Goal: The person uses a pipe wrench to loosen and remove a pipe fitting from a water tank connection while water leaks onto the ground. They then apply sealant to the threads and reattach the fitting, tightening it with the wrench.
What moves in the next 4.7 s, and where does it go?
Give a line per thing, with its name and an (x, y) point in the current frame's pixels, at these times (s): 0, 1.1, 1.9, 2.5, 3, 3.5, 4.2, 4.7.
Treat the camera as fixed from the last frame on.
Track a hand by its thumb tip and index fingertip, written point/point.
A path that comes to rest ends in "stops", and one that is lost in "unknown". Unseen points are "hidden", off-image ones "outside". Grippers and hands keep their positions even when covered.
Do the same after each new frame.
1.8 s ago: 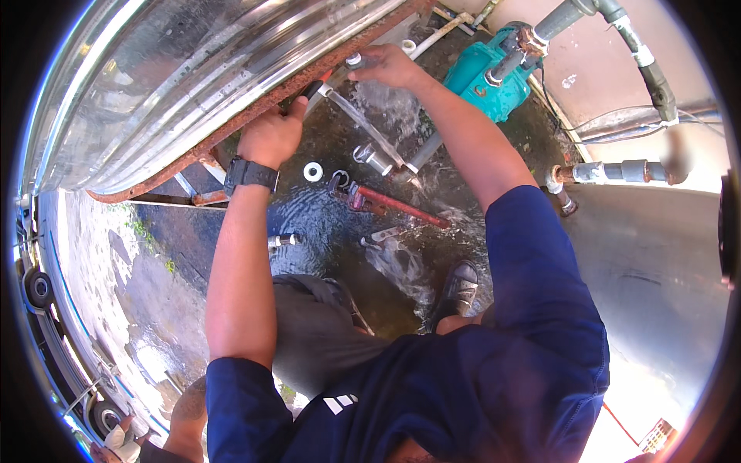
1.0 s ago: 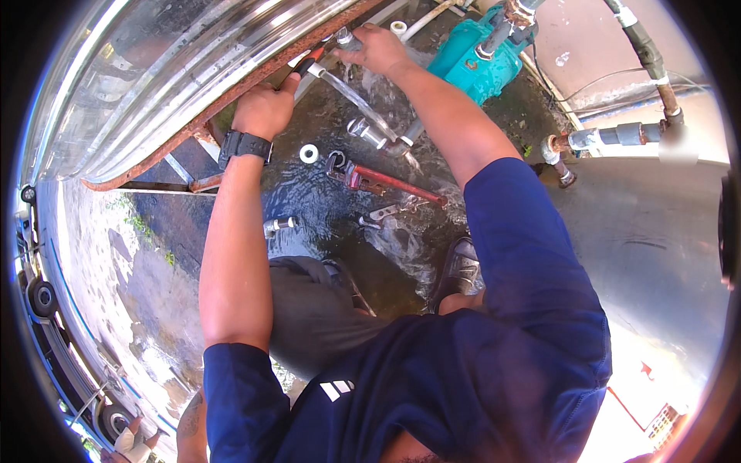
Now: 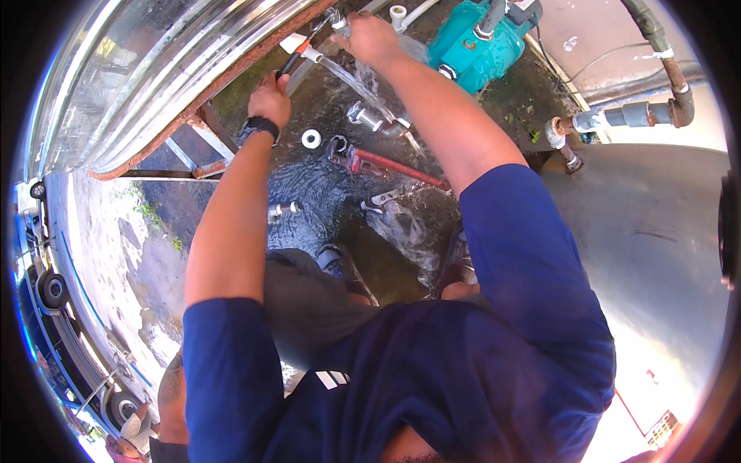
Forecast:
orange-handled wrench: (300, 50) (290, 185) (287, 221) stops
left hand: (283, 73)/(276, 74) (299, 161)/(292, 185) (359, 19)/(341, 28) (333, 16)/(333, 31) (340, 32)/(332, 34) (346, 21)/(331, 33) (342, 9)/(334, 22) (335, 22)/(323, 34)
right hand: (335, 39)/(352, 24) (337, 36)/(353, 33) (356, 42)/(362, 36) (352, 45)/(357, 35) (334, 41)/(348, 37) (343, 35)/(354, 30) (346, 10)/(340, 22) (352, 8)/(347, 17)

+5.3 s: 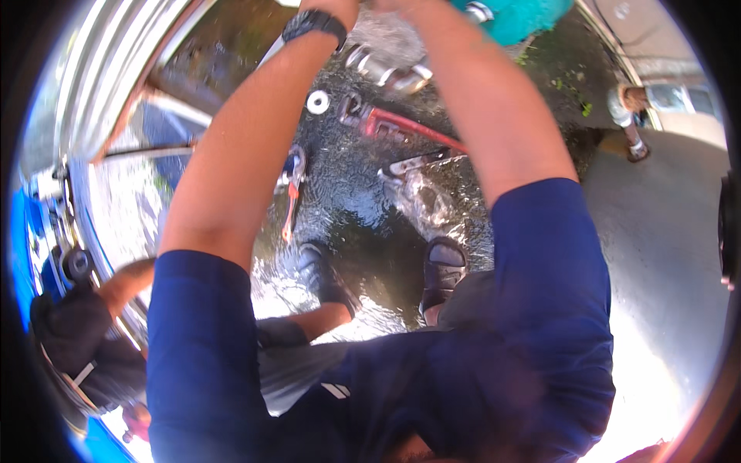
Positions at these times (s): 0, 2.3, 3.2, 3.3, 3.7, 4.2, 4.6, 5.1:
left hand: outside (189, 158)/(189, 153) (330, 57)/(332, 56) (337, 62)/(339, 61) (318, 165)/(315, 173) (251, 191)/(245, 189) (256, 244)/(260, 244) (238, 234)/(250, 237)
right hand: (376, 5)/outside (360, 88)/(375, 82) outside outside outside (373, 3)/(384, 7) outside outside/(430, 1)

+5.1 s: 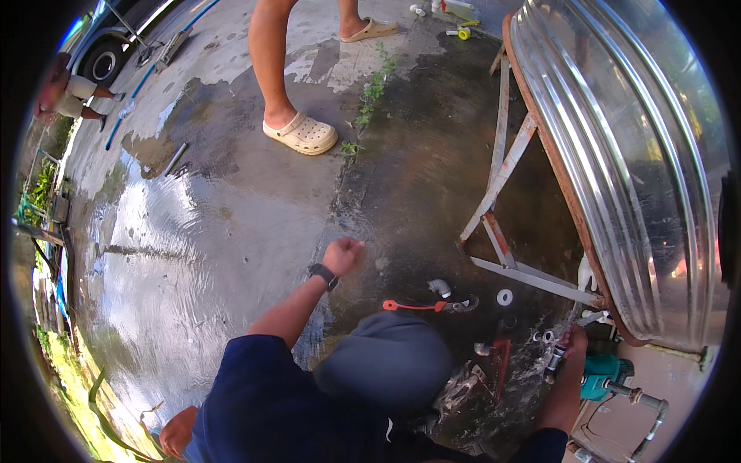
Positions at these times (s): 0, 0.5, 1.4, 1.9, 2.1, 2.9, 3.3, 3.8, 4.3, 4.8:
white PVC valve with red handle: hidden (416, 40) (370, 174) (421, 256) (469, 308) (475, 398) (483, 390) stops
yellow spool of white thread tape: (463, 34) (463, 34) (463, 34) (463, 34) (463, 34) (463, 34) (463, 34) (463, 34) (354, 145) (403, 278)
left hand: (363, 241)/(359, 251) (425, 138)/(400, 124) (379, 173)/(368, 170) (410, 247)/(403, 244) (453, 299)/(448, 283) (460, 396)/(467, 391) (474, 312)/(473, 303) (395, 175)/(390, 173) (378, 171)/(380, 159) (421, 269)/(423, 272)
right hand: (575, 322)/(572, 327) (572, 328)/(570, 329) (571, 319)/(565, 323) (567, 312)/(559, 313) (563, 312)/(558, 312) (553, 321)/(547, 326) (554, 323)/(550, 325) (586, 317)/(581, 330) (510, 332)/(515, 329) (447, 320)/(447, 313)

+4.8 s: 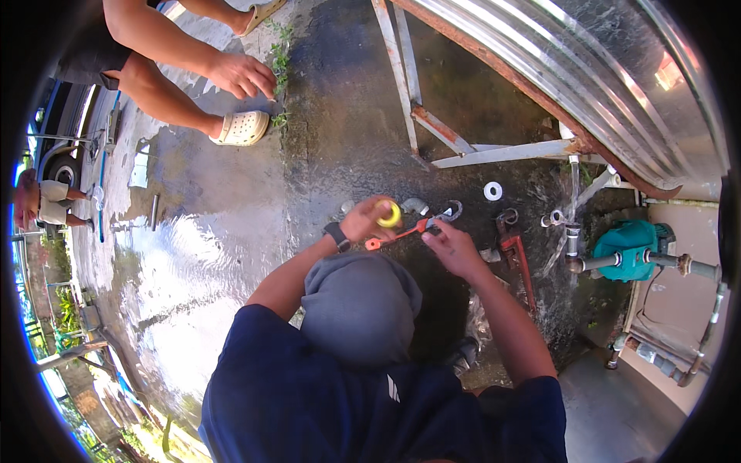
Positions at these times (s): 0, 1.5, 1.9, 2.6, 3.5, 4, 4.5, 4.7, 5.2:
yellow spool of white thread tape: (389, 214) (570, 188) (587, 192) (581, 198) (625, 162) (597, 138) (588, 138) (584, 138) (574, 138)
left hand: (382, 196)/(390, 199) (556, 210)/(565, 185) (586, 195)/(580, 188) (584, 196)/(585, 188) (592, 155)/(597, 154) (592, 147)/(591, 140) (594, 146)/(590, 137) (596, 151)/(588, 145) (594, 147)/(588, 134)
right hand: (430, 238)/(430, 230) (557, 206)/(560, 190) (574, 204)/(581, 195) (567, 203)/(575, 197) (630, 167)/(620, 159) (614, 143)/(595, 136) (611, 156)/(582, 138) (602, 160)/(579, 142) (577, 138)/(571, 134)

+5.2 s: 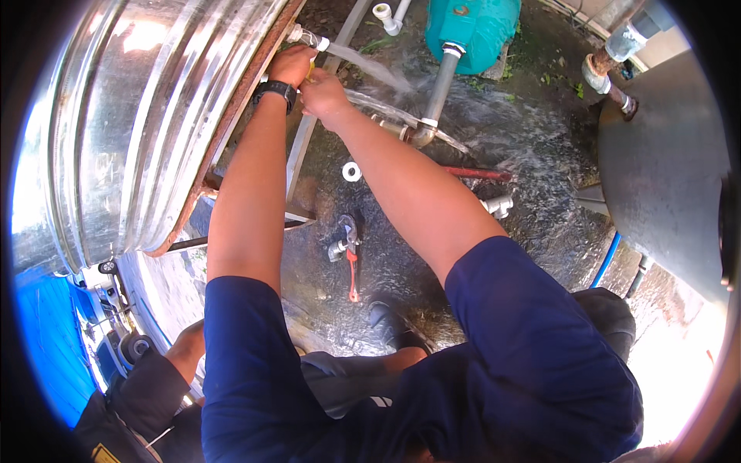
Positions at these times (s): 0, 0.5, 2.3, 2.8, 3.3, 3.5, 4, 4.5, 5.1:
yellow spool of white thread tape: (310, 69) (339, 41) (333, 52) (331, 23) (315, 36) (311, 56) (321, 70) (323, 47) (325, 25)
left hand: (316, 50)/(311, 47) (311, 46)/(314, 47) (293, 53)/(303, 63) (309, 52)/(304, 38) (331, 55)/(309, 49) (326, 59)/(306, 49) (333, 73)/(318, 72) (350, 42)/(320, 48) (316, 55)/(300, 46)
right hand: (296, 79)/(299, 77) (342, 19)/(338, 30) (331, 32)/(332, 46) (326, 4)/(325, 15) (338, 10)/(314, 37) (346, 25)/(319, 59) (345, 77)/(352, 68) (327, 65)/(337, 66) (323, 8)/(336, 27)

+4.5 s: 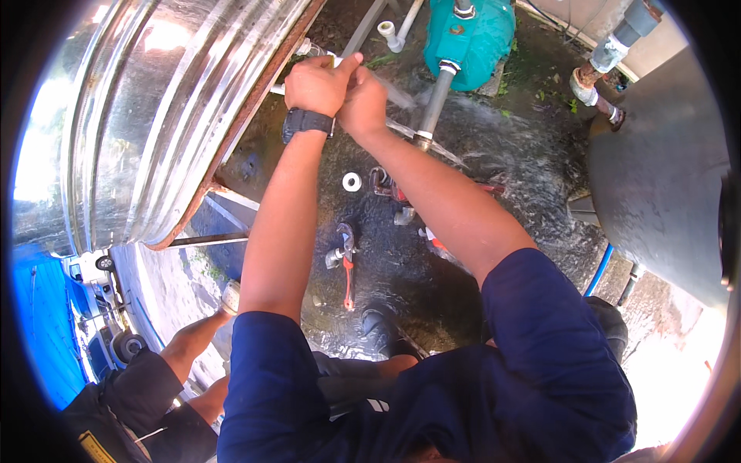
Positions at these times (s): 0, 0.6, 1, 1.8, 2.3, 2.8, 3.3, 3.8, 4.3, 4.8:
yellow spool of white thread tape: (329, 61) (332, 40) (323, 65) (335, 89) (364, 43) (342, 58) (321, 73) (333, 86) (348, 37) (322, 64)
left hand: (354, 57)/(327, 62) (323, 68)/(308, 59) (333, 68)/(318, 58) (347, 96)/(330, 81) (335, 100)/(327, 83) (325, 71)/(316, 61) (327, 77)/(315, 69) (344, 90)/(326, 79) (314, 71)/(308, 64) (333, 69)/(316, 61)
right hand: (333, 78)/(342, 80) (331, 23)/(342, 42) (324, 37)/(338, 55) (323, 75)/(338, 84) (352, 25)/(359, 40) (339, 57)/(338, 51) (336, 32)/(347, 47) (320, 71)/(331, 80) (335, 26)/(343, 39) (316, 42)/(315, 50)

